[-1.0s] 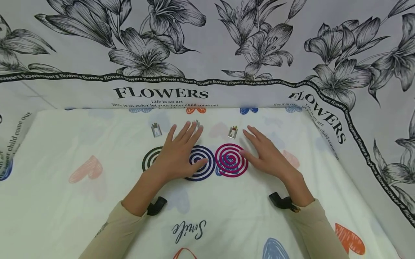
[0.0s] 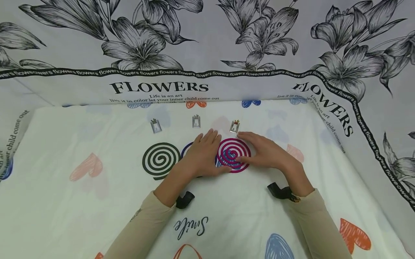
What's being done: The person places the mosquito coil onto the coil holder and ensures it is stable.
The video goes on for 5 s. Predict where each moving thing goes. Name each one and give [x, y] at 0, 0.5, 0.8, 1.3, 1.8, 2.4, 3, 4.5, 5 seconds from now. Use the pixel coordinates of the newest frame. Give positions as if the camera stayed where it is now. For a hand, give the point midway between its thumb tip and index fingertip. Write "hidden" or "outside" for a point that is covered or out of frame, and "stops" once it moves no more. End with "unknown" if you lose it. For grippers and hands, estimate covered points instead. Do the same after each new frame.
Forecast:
pink mosquito coil: [234, 155] [234, 155] [234, 155] [234, 154] [235, 154] [234, 149] [234, 135] [240, 114] [238, 114]
left hand: [221, 153] [221, 156] [222, 157] [222, 157] [222, 156] [222, 152] [222, 137] [228, 112] [224, 110]
right hand: [233, 148] [234, 154] [235, 156] [235, 155] [235, 155] [235, 151] [236, 138] [243, 116] [241, 116]

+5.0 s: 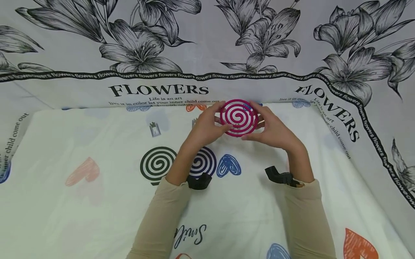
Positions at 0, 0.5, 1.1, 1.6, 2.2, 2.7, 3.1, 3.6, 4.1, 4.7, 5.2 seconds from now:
pink mosquito coil: [239, 118] [239, 117] [239, 119] [239, 120] [239, 123] [239, 124] stops
right hand: [242, 119] [241, 110] [239, 109] [240, 110] [239, 112] stops

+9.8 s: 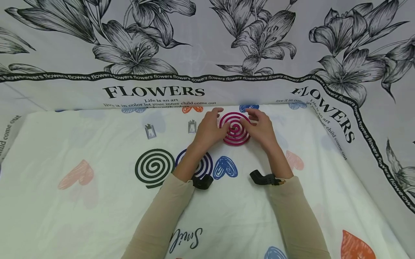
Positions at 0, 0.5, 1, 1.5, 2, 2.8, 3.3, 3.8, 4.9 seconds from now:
left hand: [223, 117] [220, 125] [201, 146] [184, 158] [183, 166] [183, 169] [182, 168] stops
right hand: [240, 115] [236, 113] [222, 118] [204, 139] [195, 160] [195, 166] [195, 165] stops

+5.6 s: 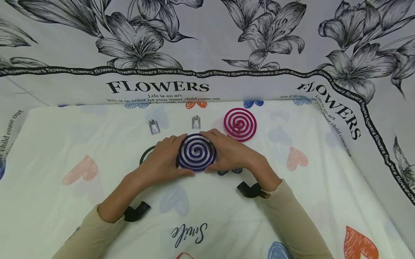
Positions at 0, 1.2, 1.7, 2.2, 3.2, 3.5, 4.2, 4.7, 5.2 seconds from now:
purple mosquito coil: [196, 152] [194, 127] [196, 116] [196, 114] [197, 111] [197, 111] [197, 112] stops
left hand: [186, 154] [183, 121] [184, 111] [180, 108] [180, 104] [179, 103] [181, 104] [182, 106] [184, 108]
right hand: [197, 152] [194, 126] [196, 112] [197, 105] [198, 99] [196, 99] [196, 100] [195, 102] [196, 103]

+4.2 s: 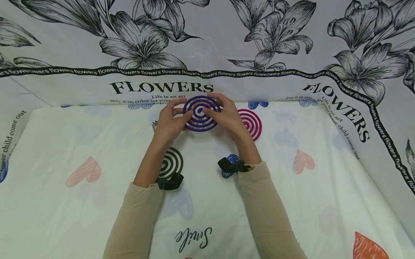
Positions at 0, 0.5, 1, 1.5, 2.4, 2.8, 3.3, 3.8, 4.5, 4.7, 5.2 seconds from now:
right hand: [200, 101] [200, 103] [200, 104] [200, 105] [200, 106] [201, 107] stops

